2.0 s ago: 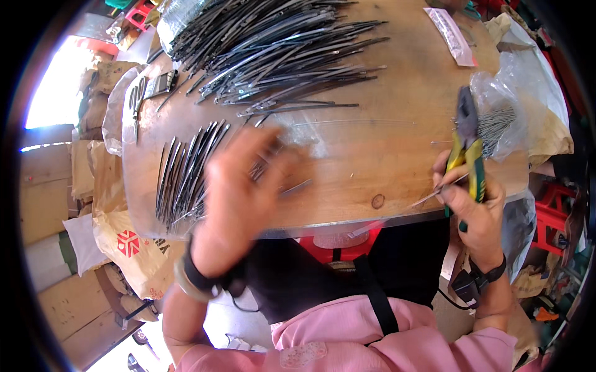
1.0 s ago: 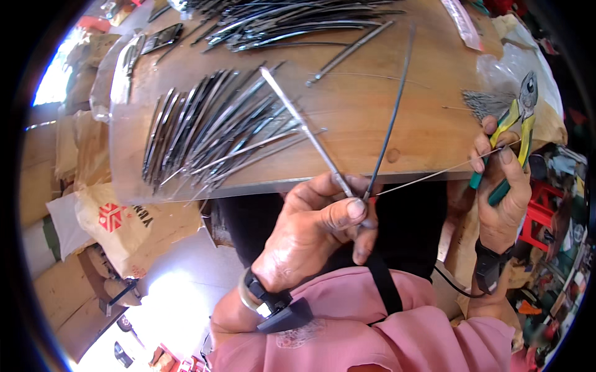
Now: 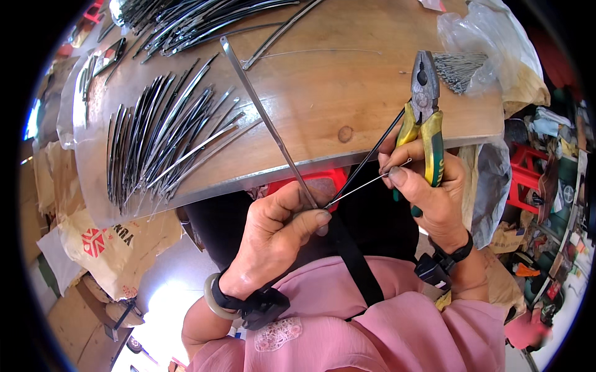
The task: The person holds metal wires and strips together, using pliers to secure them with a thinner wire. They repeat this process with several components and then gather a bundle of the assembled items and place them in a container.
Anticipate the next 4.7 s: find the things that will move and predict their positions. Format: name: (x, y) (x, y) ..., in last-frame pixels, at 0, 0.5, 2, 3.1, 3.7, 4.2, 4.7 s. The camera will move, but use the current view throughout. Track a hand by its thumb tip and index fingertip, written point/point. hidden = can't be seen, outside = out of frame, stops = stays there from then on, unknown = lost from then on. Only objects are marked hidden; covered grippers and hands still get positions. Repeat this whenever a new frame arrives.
yellow and green pliers: (423, 121) (377, 147) (353, 206) (346, 46) (430, 108) (437, 108) (464, 107)
hinged dark metal strip pair: (319, 205) (318, 215) (303, 214) hidden hidden hidden hidden
thin looped wire: (371, 181) (350, 194) hidden hidden hidden hidden hidden
hinged dark metal strip pair: (279, 32) (279, 32) (279, 32) (279, 32) (279, 32) (279, 32) (288, 22)
thin looped wire: (321, 50) (321, 50) hidden hidden (316, 114) (321, 122) (388, 128)
left hand: (324, 218)/(333, 199) (324, 225)/(319, 228) (305, 198)/(308, 198) (290, 169)/(292, 158) (356, 107)/(376, 124) (369, 118)/(386, 126) (249, 56)/(243, 39)
right hand: (392, 176)/(389, 166) (394, 178)/(393, 154) (367, 233)/(366, 208) (376, 71)/(377, 55) (411, 142)/(417, 134) (410, 145)/(411, 139) (460, 145)/(452, 134)

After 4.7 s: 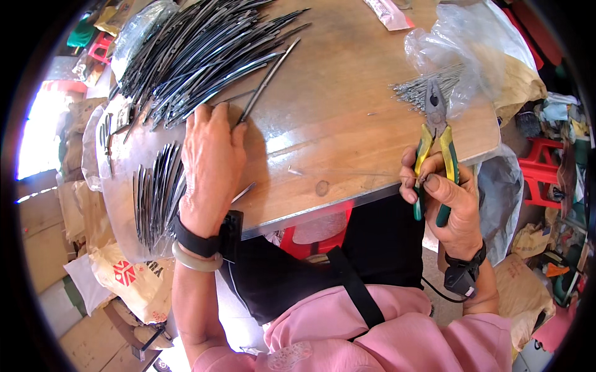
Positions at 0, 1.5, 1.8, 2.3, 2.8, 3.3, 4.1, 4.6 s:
yellow and green pliers: (436, 139) (406, 173) (393, 184) (375, 197) (372, 197) (364, 202) (359, 206) (357, 208)
hinged dark metal strip pair: (265, 82) (310, 239) (315, 240) (315, 236) stops
thin looped wire: (363, 174) (313, 246) (307, 251) (298, 254) (298, 254) (293, 253) (290, 249) (288, 246)
left hand: (235, 124)/(228, 109) (316, 255)/(304, 250) (320, 253)/(311, 247) (318, 249)/(311, 242) (321, 247)/(312, 242) (321, 245)/(313, 240) (322, 243)/(315, 237) (323, 242)/(314, 236)
right hand: (434, 183)/(425, 172) (380, 218)/(383, 208) (376, 225)/(377, 214) (361, 226)/(365, 217) (360, 227)/(364, 217) (354, 231)/(358, 219) stops

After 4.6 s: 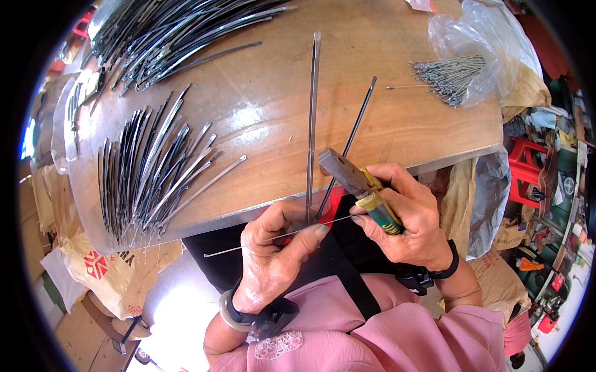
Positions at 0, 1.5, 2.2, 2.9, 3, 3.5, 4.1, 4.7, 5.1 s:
yellow and green pliers: (364, 193) (363, 191) (366, 181) (368, 181) (373, 179) (450, 163) (449, 167) (355, 182) (340, 199)
hinged dark metal strip pair: (311, 219) (309, 218) (306, 218) (303, 218) (302, 218) (277, 225) (280, 229) (309, 253) (307, 252)
thin looped wire: (281, 236) (277, 230) (276, 228) (277, 226) (278, 225) (336, 204) (353, 202) (337, 227) (332, 235)
left hand: (323, 231)/(312, 223) (324, 226)/(311, 219) (318, 225)/(310, 218) (311, 226)/(305, 218) (308, 227)/(303, 219) (281, 233)/(285, 219) (289, 238)/(278, 235) (311, 265)/(307, 261) (309, 267)/(310, 260)
right hand: (356, 219)/(361, 204) (351, 220)/(359, 205) (353, 217)/(360, 204) (355, 215)/(361, 203) (359, 212)/(365, 201) (418, 192)/(427, 177) (432, 184)/(439, 172) (386, 206)/(384, 188) (376, 223)/(371, 205)

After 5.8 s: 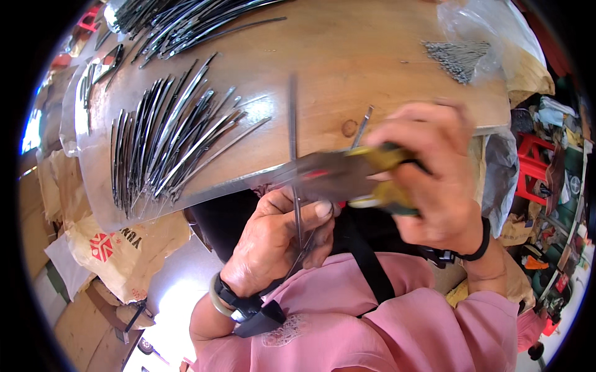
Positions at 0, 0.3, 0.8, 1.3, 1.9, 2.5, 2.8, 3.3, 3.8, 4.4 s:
yellow and green pliers: (368, 179) (382, 193) (335, 195) (297, 176) (455, 51) (419, 21) (503, 32) (503, 89) (507, 107) (484, 109)
hinged dark metal strip pair: (300, 223) (309, 214) (281, 207) (245, 175) (173, 144) hidden hidden hidden hidden hidden
hinged dark metal strip pair: hidden hidden hidden hidden hidden hidden (193, 22) (151, 49) (327, 199) (325, 192)
thin looped wire: hidden hidden hidden hidden hidden hidden (452, 41) (449, 92) (437, 152) (421, 155)
left hand: (326, 206)/(332, 203) (307, 204)/(315, 198) (281, 189)/(284, 188) (216, 147)/(226, 140) (155, 168)/(156, 162) (172, 72)/(167, 57) (195, 23)/(194, 12) (134, 58)/(164, 47) (328, 213)/(334, 184) (330, 203)/(328, 183)
right hand: (390, 190)/(391, 171) (379, 236)/(378, 197) (357, 224)/(351, 193) (303, 217)/(287, 189) (457, 83)/(459, 69) (449, 49)/(450, 32) (494, 36)/(485, 20) (504, 99)/(488, 75) (508, 134)/(494, 101) (462, 155)/(456, 134)

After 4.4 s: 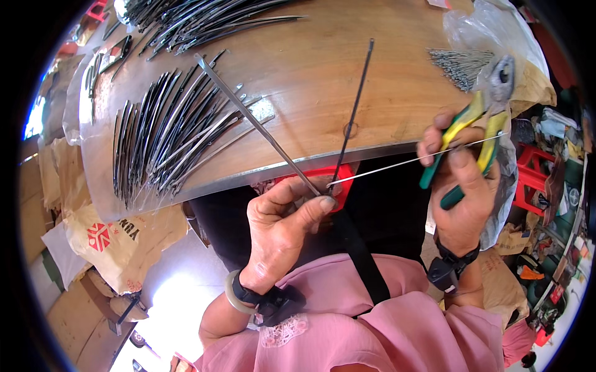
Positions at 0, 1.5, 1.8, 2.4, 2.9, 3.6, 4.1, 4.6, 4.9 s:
yellow and green pliers: (482, 116) (364, 165) (356, 194) (420, 242) (420, 243) (411, 253) (409, 237) (401, 243) (350, 218)
hinged dark metal strip pair: (324, 192) (331, 221) (321, 241) (330, 212) (322, 236) (318, 239) (329, 234) (291, 256) (283, 237)
thin looped wire: (419, 158) (355, 200) (313, 257) (301, 282) (301, 288) (294, 290) (307, 285) hidden hidden
left hand: (329, 203)/(327, 183) (320, 225)/(335, 211) (345, 221)/(353, 208) (335, 220)/(337, 224) (323, 241)/(327, 242) (313, 229)/(320, 231) (322, 231)/(326, 234) (275, 249)/(290, 235) (277, 228)/(279, 215)
right hand: (459, 160)/(454, 139) (394, 190)/(398, 171) (392, 211)/(391, 196) (421, 259)/(428, 251) (416, 264)/(421, 252) (410, 275)/(415, 258) (412, 252)/(416, 243) (375, 275)/(380, 255) (352, 259)/(351, 218)

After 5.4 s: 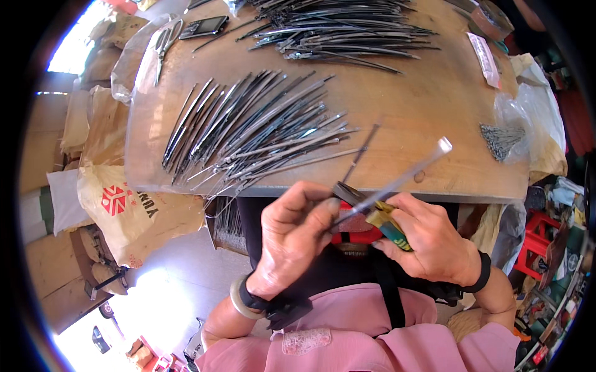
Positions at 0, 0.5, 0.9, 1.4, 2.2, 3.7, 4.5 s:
yellow and green pliers: (374, 213) (445, 165) (447, 139) stops
hinged dark metal strip pair: (335, 216) (262, 147) hidden hidden hidden hidden hidden
bundle of wired metal strips: (247, 130) (247, 130) (255, 132) (249, 155) (259, 208) (289, 101) (252, 240)
left hand: (333, 202)/(337, 199) (237, 145)/(231, 137) (200, 113)/(190, 101) (236, 102)/(218, 75) (295, 238)/(253, 195) (329, 108)/(292, 76) (257, 239)/(246, 205)
right hand: (381, 244)/(386, 219) (438, 190)/(449, 173) (383, 182)/(367, 117) (275, 159)/(237, 110) (269, 194)/(259, 188) (266, 173)/(264, 116) (285, 223)/(273, 216)

